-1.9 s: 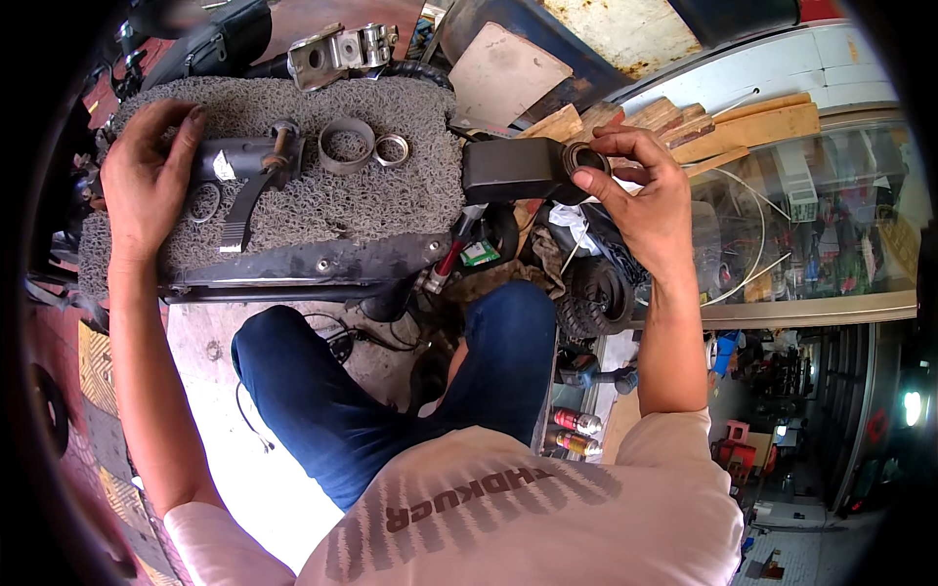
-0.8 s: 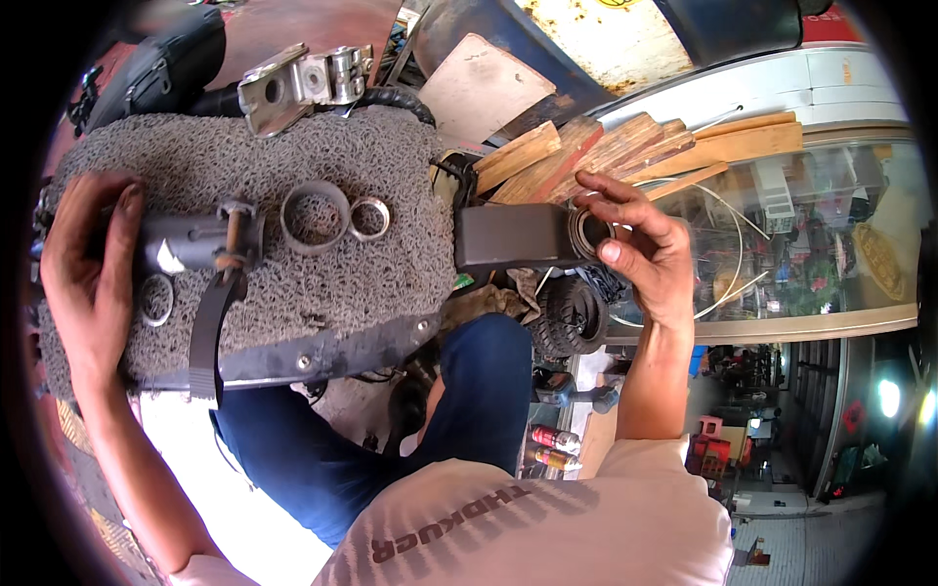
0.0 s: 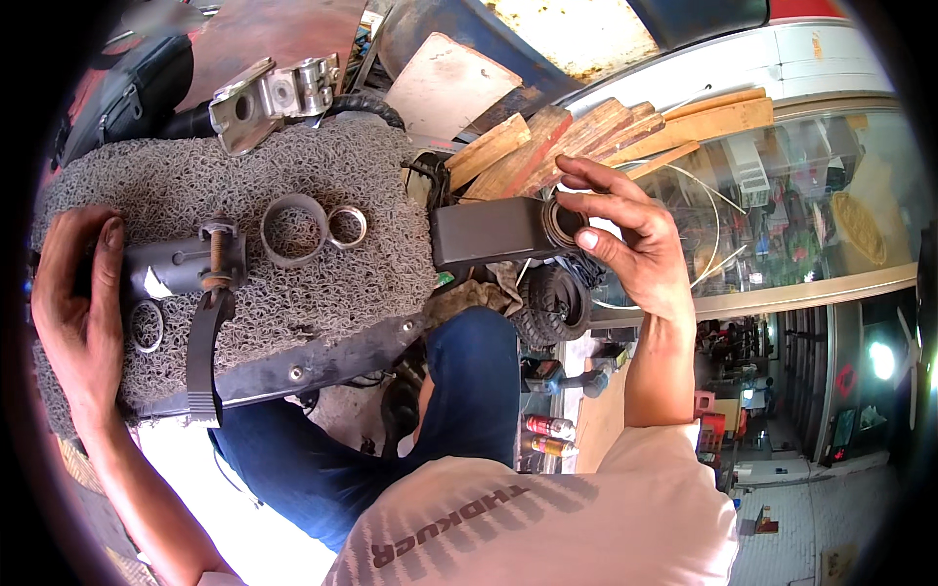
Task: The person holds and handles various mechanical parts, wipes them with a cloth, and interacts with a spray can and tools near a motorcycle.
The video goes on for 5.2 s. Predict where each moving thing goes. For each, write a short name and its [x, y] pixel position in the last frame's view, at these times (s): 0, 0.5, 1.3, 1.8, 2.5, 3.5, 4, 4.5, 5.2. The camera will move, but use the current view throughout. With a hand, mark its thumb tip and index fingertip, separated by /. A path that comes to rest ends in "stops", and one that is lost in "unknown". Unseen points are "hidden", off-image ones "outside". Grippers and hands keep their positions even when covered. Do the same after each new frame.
left hand: [109, 235]/[107, 219] [106, 229]/[105, 220] [107, 217]/[104, 218] stops
right hand: [574, 239]/[566, 200] [553, 240]/[582, 214] [556, 235]/[563, 202] [568, 243]/[547, 198] [593, 242]/[603, 220] [621, 178]/[610, 166] [460, 133]/[461, 103] [569, 166]/[557, 143] [571, 234]/[546, 203]

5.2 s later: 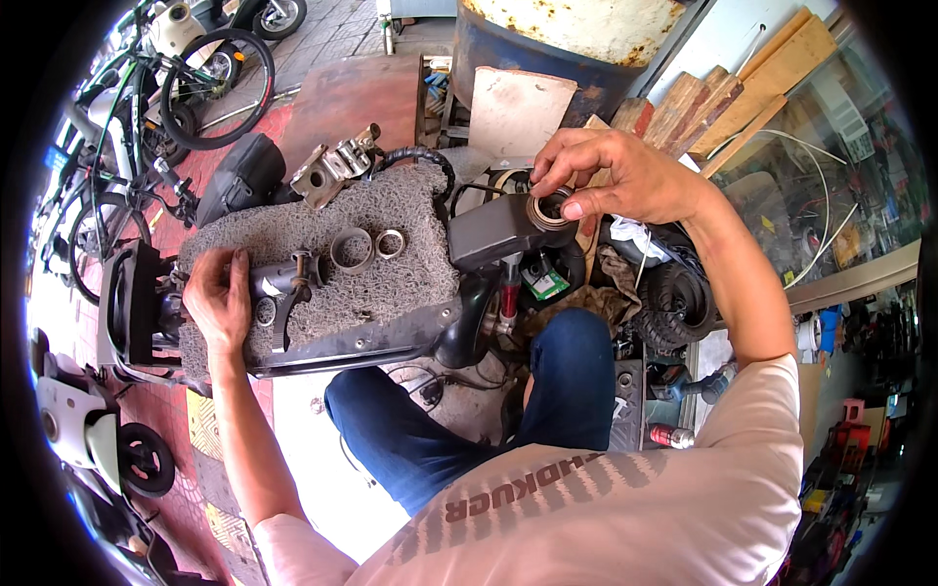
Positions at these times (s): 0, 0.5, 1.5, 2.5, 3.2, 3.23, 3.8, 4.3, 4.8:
right hand: [566, 217]/[545, 195] [553, 221]/[557, 188] [557, 215]/[564, 190] [555, 219]/[558, 194] [564, 213]/[544, 186] [563, 212]/[543, 186] [561, 212]/[568, 189] [560, 210]/[553, 181] [564, 213]/[550, 185]

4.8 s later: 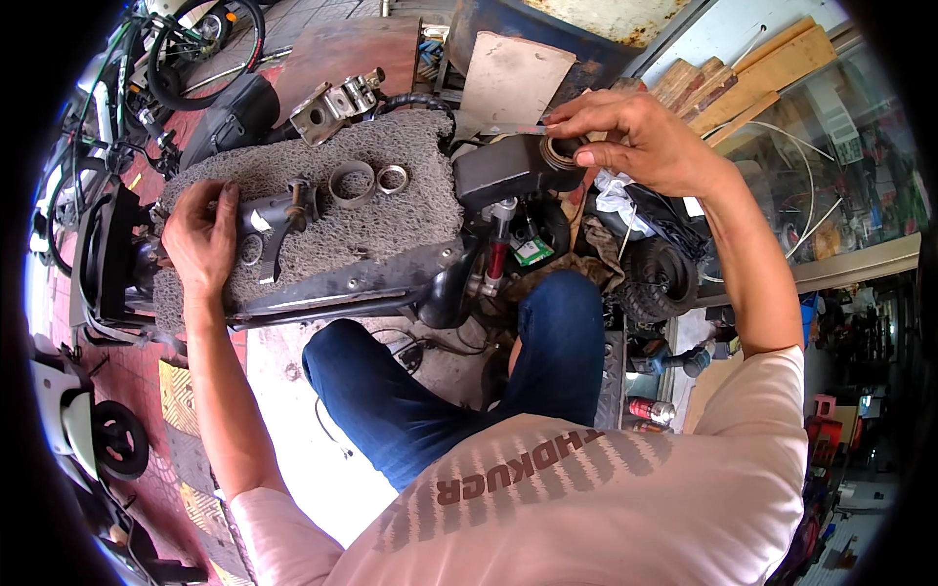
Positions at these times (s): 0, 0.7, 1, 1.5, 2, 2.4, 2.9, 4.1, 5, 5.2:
right hand: [575, 158]/[561, 132] [573, 160]/[568, 128] [585, 155]/[559, 132] [578, 157]/[580, 131] [575, 155]/[596, 141] [583, 158]/[558, 133] [586, 153]/[566, 130] [579, 151]/[562, 131] [567, 154]/[581, 128] [567, 158]/[579, 131]

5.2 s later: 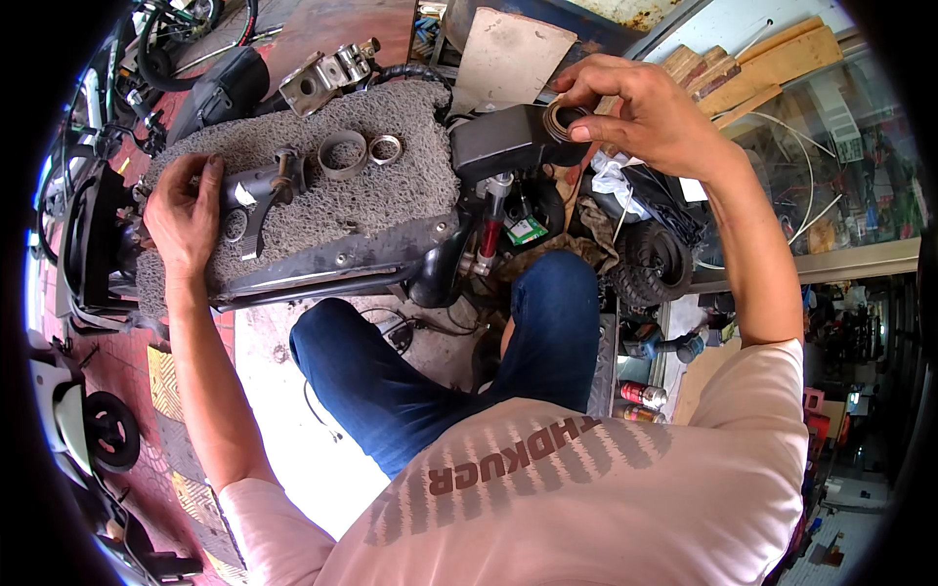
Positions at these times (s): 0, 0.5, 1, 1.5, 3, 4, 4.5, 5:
dirty brown rag: [580, 243] [580, 243] [580, 243] [580, 243] [631, 317] [600, 281] [611, 340] [621, 334]
left hand: [213, 159]/[205, 159] [214, 159]/[206, 159] [213, 160]/[204, 159] [204, 165]/[199, 165] [631, 253]/[614, 269] [674, 319]/[642, 264] [666, 283]/[652, 281] [669, 298]/[659, 293]
right hand: [571, 132]/[584, 106] [567, 133]/[586, 108] [585, 113]/[569, 94] [587, 121]/[565, 93] [682, 330]/[678, 314] [647, 268]/[639, 258] [621, 314]/[610, 295] [625, 320]/[628, 313]

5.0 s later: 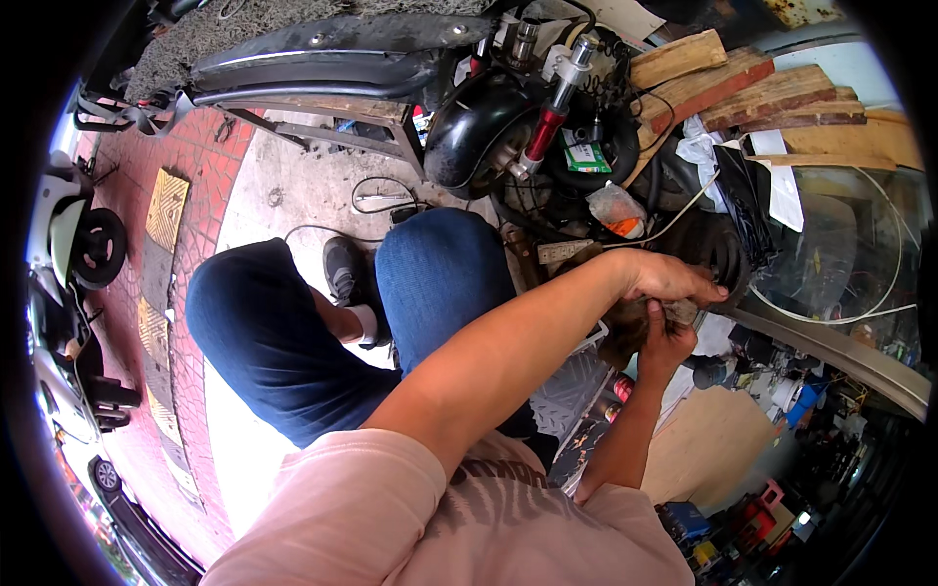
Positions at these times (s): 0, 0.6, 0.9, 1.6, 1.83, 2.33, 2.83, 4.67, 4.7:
dirty brown rag: [645, 319] [587, 223] [602, 248] [659, 240] [663, 270] [726, 267] [628, 230] stops
left hand: [726, 294]/[711, 287] [710, 237]/[693, 267] [724, 233]/[706, 267] [677, 270]/[667, 264] [673, 253]/[672, 264] [816, 101]/[807, 89] [110, 247]/[123, 234] [303, 369]/[310, 371] [300, 368]/[308, 369]
right hand: [660, 300]/[665, 295] [709, 284]/[691, 299] [705, 271]/[686, 269] [689, 256]/[672, 239] [667, 291]/[673, 274] [837, 310]/[846, 300] [506, 411]/[511, 418] [561, 379]/[557, 381] [559, 377]/[555, 379]

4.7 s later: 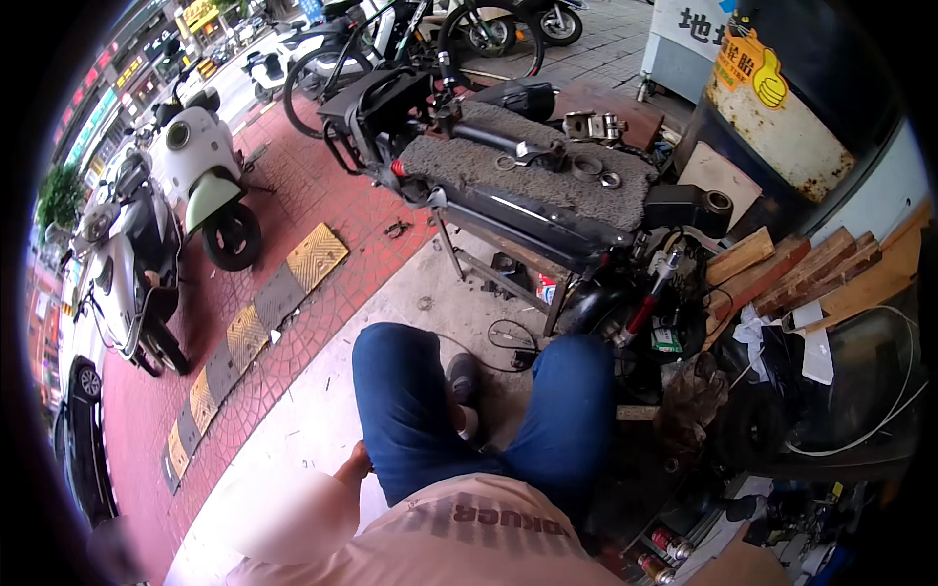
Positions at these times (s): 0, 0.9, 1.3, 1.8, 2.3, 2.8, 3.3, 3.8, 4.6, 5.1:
steel vernier caliper: hidden [602, 499] [569, 486] [585, 488] [600, 489] [591, 499] [596, 499] [602, 499] [612, 499] [606, 494]
left hand: [380, 438]/[386, 443] [361, 389]/[363, 395] [356, 398]/[359, 403] [369, 432]/[372, 434] [365, 245]/[364, 238] [479, 110]/[484, 95] [467, 144]/[471, 131] [490, 155]/[488, 122] [449, 74]/[446, 62] [455, 110]/[445, 90]
right hand: [605, 520]/[600, 524] [588, 501]/[596, 505] [557, 488]/[563, 490] [564, 485]/[575, 478] [585, 494]/[596, 489] [573, 503]/[585, 503] [582, 512]/[593, 512] [581, 506]/[583, 513] [595, 514]/[603, 513] [593, 509]/[601, 508]

